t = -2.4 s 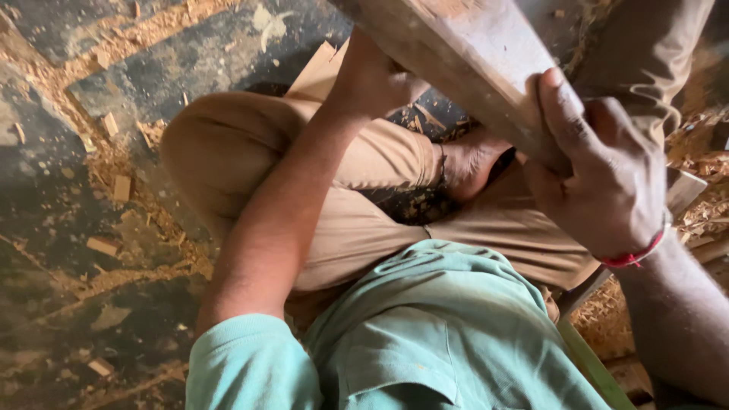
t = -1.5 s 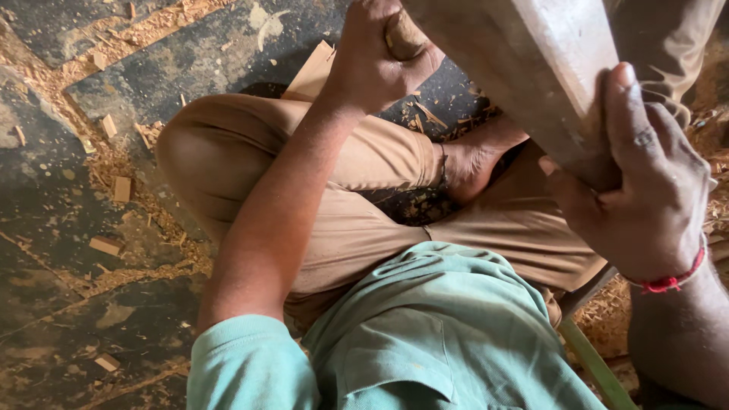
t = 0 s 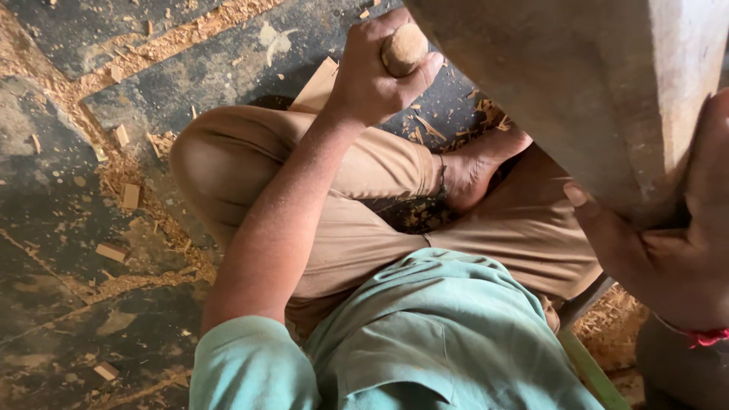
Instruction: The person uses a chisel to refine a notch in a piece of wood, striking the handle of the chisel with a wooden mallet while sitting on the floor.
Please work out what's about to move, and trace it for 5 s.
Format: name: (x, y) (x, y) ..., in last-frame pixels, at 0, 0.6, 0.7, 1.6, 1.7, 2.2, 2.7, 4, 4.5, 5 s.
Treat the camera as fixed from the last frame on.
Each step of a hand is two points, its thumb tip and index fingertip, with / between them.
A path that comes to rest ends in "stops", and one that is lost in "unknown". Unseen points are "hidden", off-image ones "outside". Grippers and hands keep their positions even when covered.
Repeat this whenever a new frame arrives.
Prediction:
tapered wooden mallet: (587, 74) (489, 53) (526, 56) (561, 66) (552, 67) (483, 59) (535, 61) (522, 46) (671, 85) (569, 54)
wide chisel with wooden handle: (404, 50) (400, 59) (400, 36) (417, 40) (415, 42) (415, 39) (415, 37) (428, 39) (425, 27) (438, 29)
left hand: (437, 57)/(412, 56) (431, 57)/(410, 69) (430, 46)/(411, 44) (448, 47)/(428, 34) (447, 47)/(426, 40) (425, 47)/(409, 56) (444, 37)/(406, 44) (445, 43)/(430, 45) (445, 37)/(426, 33) (455, 49)/(440, 46)
right hand: (586, 198)/(714, 105) (547, 158)/(576, 76) (558, 161)/(606, 74) (571, 163)/(652, 77) (572, 165)/(652, 78) (541, 162)/(565, 74) (562, 164)/(623, 73) (566, 142)/(607, 46) (622, 172)/(637, 156) (595, 149)/(641, 75)

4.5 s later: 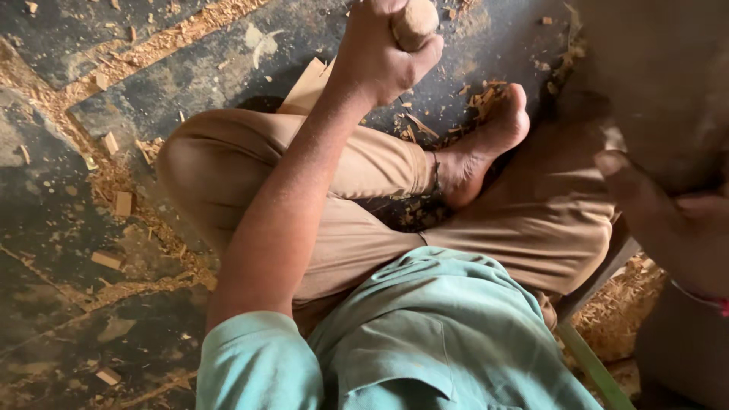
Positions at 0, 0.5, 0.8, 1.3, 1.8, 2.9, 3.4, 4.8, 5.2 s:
tapered wooden mallet: (661, 74) (556, 45) (640, 58) (564, 11) (504, 28) outside (587, 20) (669, 30) (640, 29)
wide chisel with wooden handle: (415, 24) (428, 26) (426, 37) (409, 54) (355, 28) (360, 40) outside (439, 7) (430, 7)
left hand: (436, 34)/(416, 30) (446, 45)/(431, 43) (441, 56)/(428, 45) (433, 68)/(413, 64) (407, 37)/(386, 39) (392, 57)/(371, 53) outside (448, 30)/(432, 16) (446, 27)/(435, 10)
right hand: (615, 163)/(630, 147) (587, 141)/(629, 63) (561, 156)/(613, 82) (541, 162)/(604, 79) (537, 171)/(602, 75) (535, 147)/(590, 77) (553, 170)/(624, 88) (543, 141)/(581, 56) (586, 151)/(618, 91)

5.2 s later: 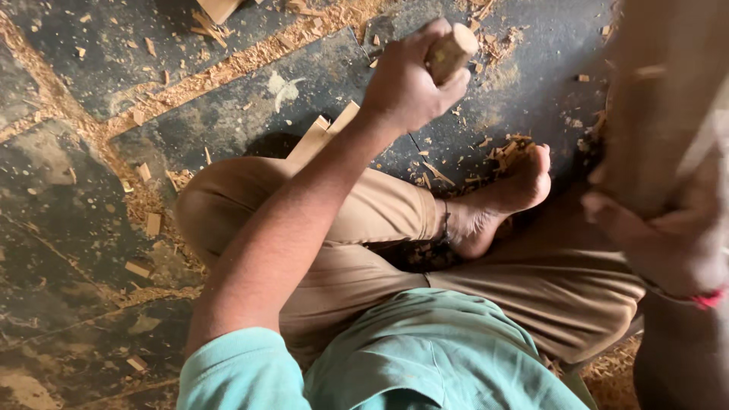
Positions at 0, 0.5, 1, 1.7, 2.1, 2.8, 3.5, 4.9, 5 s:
tapered wooden mallet: (666, 85) (688, 159) (709, 228) (523, 115) (525, 119) (556, 114) (670, 295) (692, 263) (698, 232)
wide chisel with wooden handle: (449, 54) (448, 66) (435, 74) (340, 111) (349, 93) (542, 85) (541, 83) (505, 54) (501, 63)
left hand: (463, 72)/(453, 56) (464, 83)/(453, 69) (452, 87)/(440, 79) (360, 139)/(352, 78) (402, 115)/(403, 69) (561, 128)/(548, 84) (548, 110)/(546, 72) (517, 79)/(513, 52) (515, 83)/(512, 55)
right hand: (597, 206)/(638, 147) (577, 211)/(620, 153) (584, 210)/(633, 148) (523, 216)/(557, 144) (485, 199)/(479, 183) (524, 182)/(574, 125) (614, 232)/(660, 196) (615, 211)/(698, 155) (580, 206)/(653, 139)

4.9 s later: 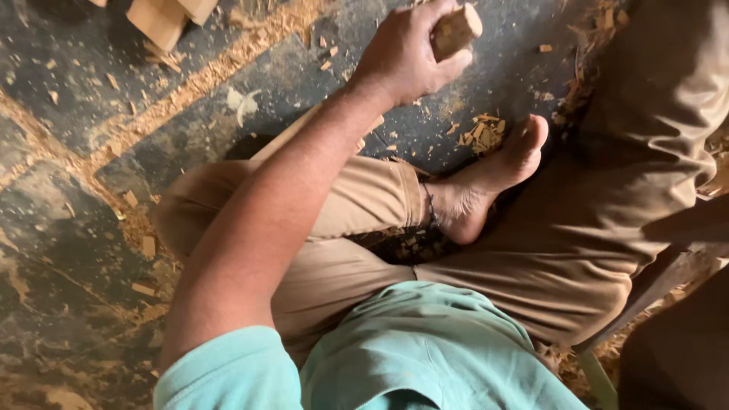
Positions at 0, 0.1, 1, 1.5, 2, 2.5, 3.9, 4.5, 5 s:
tapered wooden mallet: (695, 224) (695, 191) (676, 82) (667, 200) (613, 69) (712, 301) (483, 72) (446, 61) (431, 103)
wide chisel with wooden handle: (453, 32) (448, 44) (437, 51) (442, 52) (377, 50) (344, 132) (253, 78) (230, 75) (308, 114)
left hand: (471, 56)/(462, 28) (467, 62)/(459, 32) (457, 71)/(444, 49) (459, 65)/(448, 39) (411, 64)/(392, 52) (381, 138)/(359, 134) (302, 55)/(301, 65) (286, 56)/(281, 65) (351, 103)/(337, 104)
right hand: (599, 179)/(685, 107) (557, 180)/(625, 98) (540, 188)/(604, 120) (613, 169)/(686, 116) (540, 199)/(643, 114) (534, 221)/(619, 162) (458, 217)/(537, 128) (453, 201)/(520, 102) (476, 199)/(487, 122)

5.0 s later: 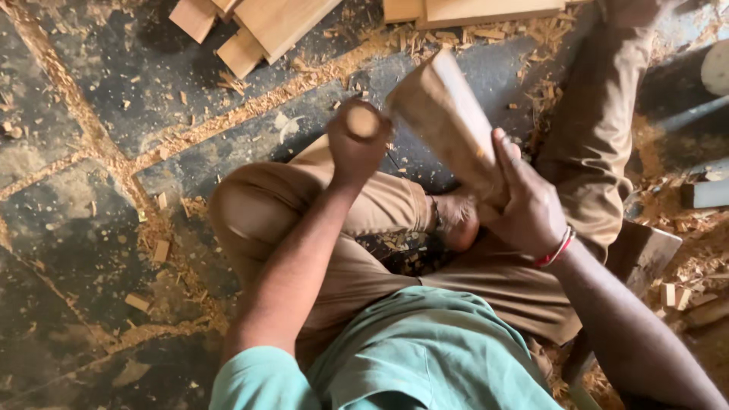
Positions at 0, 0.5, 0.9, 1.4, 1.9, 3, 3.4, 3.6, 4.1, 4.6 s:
tapered wooden mallet: (450, 125) (487, 111) stops
wide chisel with wooden handle: (361, 121) (482, 192) (433, 139) (435, 110) (392, 148) (387, 145) (376, 141) (381, 133) (387, 148) (378, 141)
light wooden plank with notched end: (316, 154) (316, 154) (309, 157) (265, 161) (279, 161) (279, 160) (276, 164) stops
left hand: (397, 115)/(385, 116) (489, 270)/(499, 262) (366, 179)/(327, 123) (323, 150)/(281, 101) (315, 127)/(280, 110) (315, 128)/(281, 108) (322, 130)/(291, 112) (324, 124)/(289, 106) (320, 125)/(287, 105) (320, 127)/(289, 115)
right hand: (485, 197)/(500, 129) (496, 203)/(463, 203) (433, 201)/(425, 165) (449, 141)/(452, 118) (412, 176)/(403, 149) (408, 176)/(395, 147) (394, 172)/(385, 143) (390, 160)/(388, 129) (401, 179)/(392, 148) (389, 171)/(380, 139)

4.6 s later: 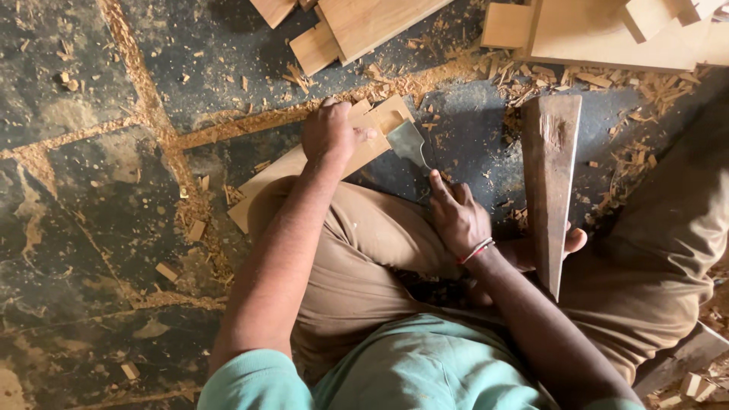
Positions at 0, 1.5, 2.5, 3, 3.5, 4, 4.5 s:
wide chisel with wooden handle: (428, 169) (416, 149) (399, 127) (416, 160) (439, 160) (427, 179) (424, 173)
light wooden plank with notched end: (319, 163) (322, 155) (327, 146) (326, 157) (321, 154) (310, 157) (308, 154)
left hand: (373, 136)/(347, 115) (364, 135)/(338, 109) (365, 135)/(343, 105) (360, 139)/(337, 111) (332, 94)/(323, 109) (326, 78)/(322, 97) (326, 78)/(319, 93)
right hand: (430, 201)/(430, 168) (426, 189)/(423, 155) (414, 172)/(412, 139) (422, 198)/(420, 162) (441, 202)/(455, 163) (435, 211)/(437, 179) (435, 213)/(432, 178)

